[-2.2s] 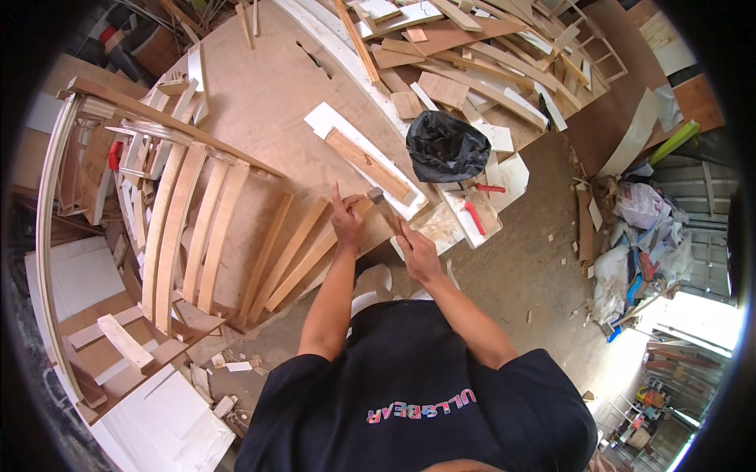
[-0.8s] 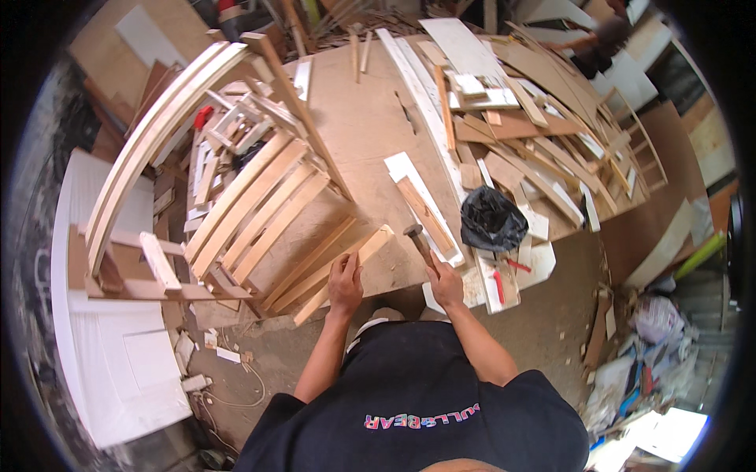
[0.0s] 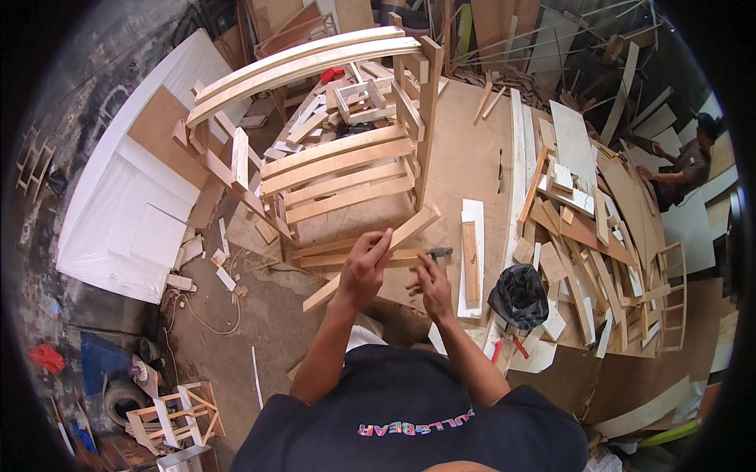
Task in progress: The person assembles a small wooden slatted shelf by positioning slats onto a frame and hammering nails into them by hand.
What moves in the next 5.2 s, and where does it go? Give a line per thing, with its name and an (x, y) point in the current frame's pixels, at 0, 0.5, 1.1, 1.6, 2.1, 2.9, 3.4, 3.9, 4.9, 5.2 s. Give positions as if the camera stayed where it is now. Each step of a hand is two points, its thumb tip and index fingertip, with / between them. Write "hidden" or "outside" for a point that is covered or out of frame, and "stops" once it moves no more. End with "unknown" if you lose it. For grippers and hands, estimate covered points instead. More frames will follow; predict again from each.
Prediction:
hammer with wooden handle: (441, 271) (399, 257) (399, 257) (399, 257) (399, 257) (399, 257) (399, 257) (399, 257) (443, 275) (436, 256)
light wooden slat: (372, 256) (420, 171) (334, 137) (335, 134) (333, 141) (325, 140) (325, 137) (325, 137) (326, 130) (326, 130)
left hand: (389, 254)/(391, 231) (322, 210)/(321, 187) (233, 172)/(237, 159) (239, 168)/(242, 162) (225, 173)/(237, 167) (241, 185)/(230, 171) (239, 179)/(234, 169) (238, 180)/(231, 169) (396, 247)/(399, 241) (363, 165)/(369, 158)
right hand: (417, 269)/(417, 257) (478, 172)/(468, 168) (399, 114)/(387, 116) (395, 108)/(389, 117) (394, 115)/(387, 126) (391, 115)/(386, 127) (394, 114)/(388, 126) (391, 113)/(385, 126) (437, 289)/(451, 283) (433, 275)/(445, 264)

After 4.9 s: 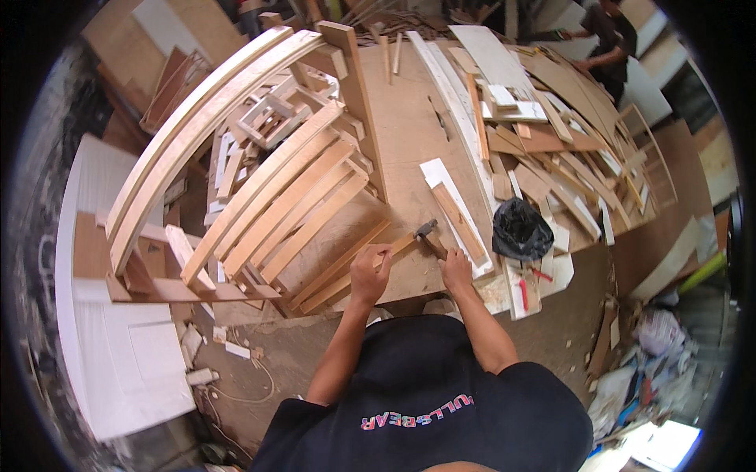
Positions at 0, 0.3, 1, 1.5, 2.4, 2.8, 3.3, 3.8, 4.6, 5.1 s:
hammer with wooden handle: (439, 249) (433, 243) (258, 112) (283, 102) (273, 114) (274, 111) (273, 111) (252, 118) (260, 124) (253, 125)
left hand: (387, 253)/(387, 247) (320, 203)/(323, 191) (291, 145)/(288, 160) stops
right hand: (439, 262)/(448, 250) (435, 260)/(440, 243) (367, 138)/(350, 100) (376, 136)/(360, 98) (374, 129)/(363, 101) (376, 129)/(366, 97) (373, 131)/(365, 99) (363, 124)/(354, 91) (365, 128)/(354, 97) (363, 128)/(347, 96)

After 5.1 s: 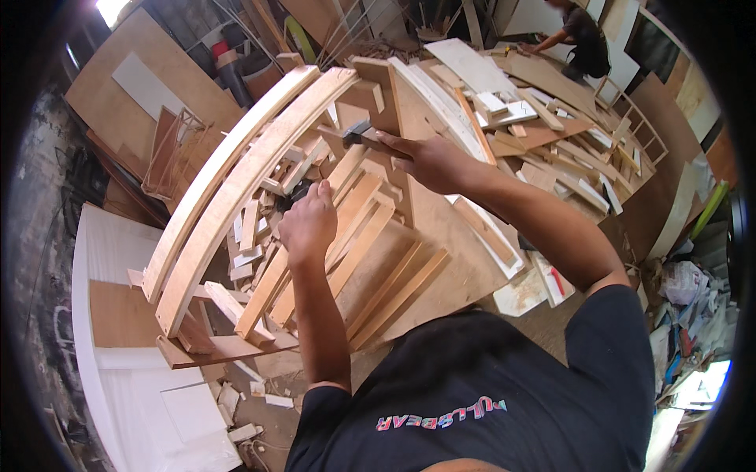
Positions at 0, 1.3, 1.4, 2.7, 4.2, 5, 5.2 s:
hammer with wooden handle: (399, 150) (386, 140) (391, 146) (397, 156) (333, 326) (346, 303) (325, 319)
light wooden slat: (295, 234) (295, 231) (295, 232) (295, 233) (281, 251) stops
left hand: (321, 185)/(322, 199) (319, 185)/(317, 196) (321, 184)/(319, 194) (322, 184)/(321, 196) (255, 326)/(238, 321) (252, 348)/(236, 332) (241, 336)/(236, 319)
right hand: (393, 157)/(371, 129) (388, 159)/(372, 131) (390, 162)/(375, 136) (391, 161)/(378, 134) (334, 345)/(328, 300) (356, 328)/(339, 283) (339, 339)/(315, 296)

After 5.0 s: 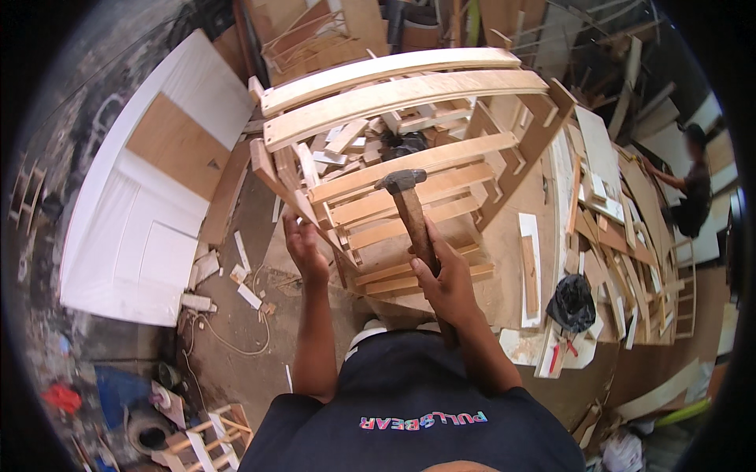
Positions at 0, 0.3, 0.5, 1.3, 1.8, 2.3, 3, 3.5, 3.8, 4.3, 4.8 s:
hammer with wooden handle: (422, 240) (399, 239) (385, 223) (355, 225) (353, 221) (386, 215) (391, 221) (378, 215) (375, 206) (380, 194) (385, 208)
left hand: (303, 223)/(298, 201) (298, 207)/(304, 191) (313, 194)/(321, 183) (336, 193)/(342, 185) (337, 193)/(341, 185) (321, 194)/(330, 182) (295, 213)/(296, 184) (319, 202)/(313, 201) stops
right hand: (415, 265)/(427, 220) (397, 263)/(404, 215) (380, 245)/(392, 196) (349, 235)/(359, 190) (351, 233)/(352, 187) (371, 228)/(390, 191) (389, 229)/(383, 207) (373, 217)/(361, 180) (371, 208)/(358, 168) stops

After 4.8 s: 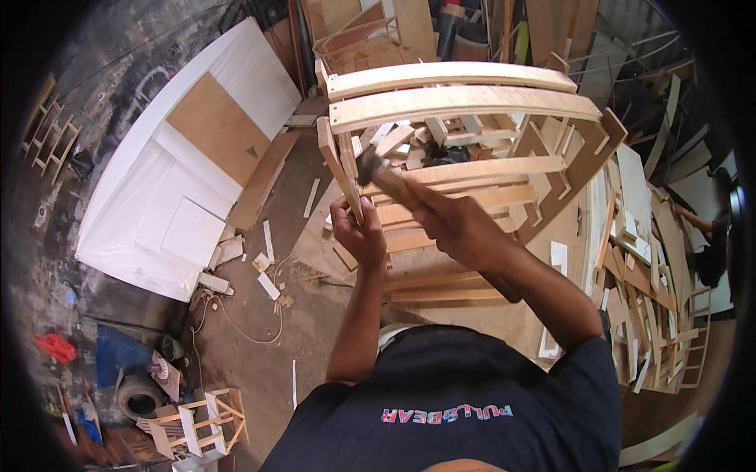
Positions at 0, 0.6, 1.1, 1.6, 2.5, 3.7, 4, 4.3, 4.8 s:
hammer with wooden handle: (430, 214) (428, 208) (426, 217) (436, 232) (424, 222) (438, 201) (437, 207) (438, 194) (435, 210)
right hand: (418, 208)/(408, 170) (416, 210)/(408, 177) (415, 210)/(406, 177) (432, 236)/(427, 202) (414, 217)/(407, 180) (411, 195)/(402, 168) (409, 194)/(399, 169) (407, 187)/(395, 164) (407, 191)/(399, 170)

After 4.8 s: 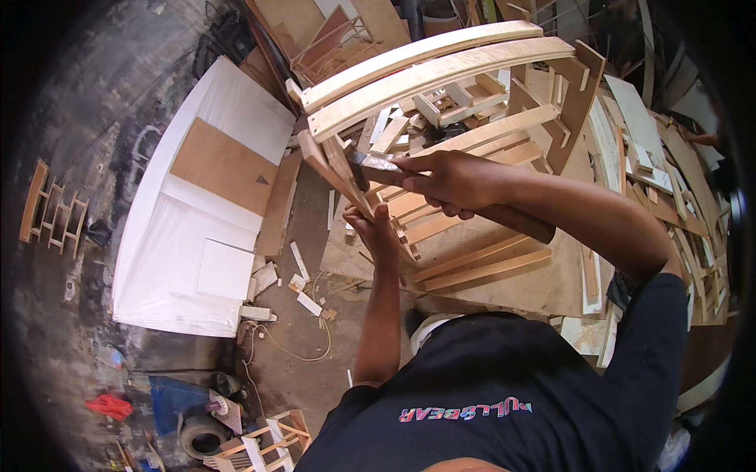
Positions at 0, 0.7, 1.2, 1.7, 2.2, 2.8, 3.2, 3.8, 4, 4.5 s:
hammer with wooden handle: (437, 189) (434, 192) (513, 249) (570, 183) (572, 143) (568, 130) (577, 134) (580, 144) stops
left hand: (378, 203)/(358, 202) (372, 203)/(353, 201) (405, 246)/(379, 240) (491, 143)/(482, 118) (482, 141)/(475, 119) (479, 141)/(474, 120) (480, 141)/(474, 121) (477, 140)/(473, 118) (481, 142)/(475, 118) (484, 142)/(476, 116)
right hand: (403, 178)/(393, 160) (410, 192)/(395, 175) (514, 269)/(518, 235) (565, 206)/(577, 164) (568, 151)/(560, 119) (565, 141)/(560, 112) (568, 128)/(561, 105) (558, 130)/(552, 104) (560, 126)/(556, 100) (564, 131)/(556, 105)

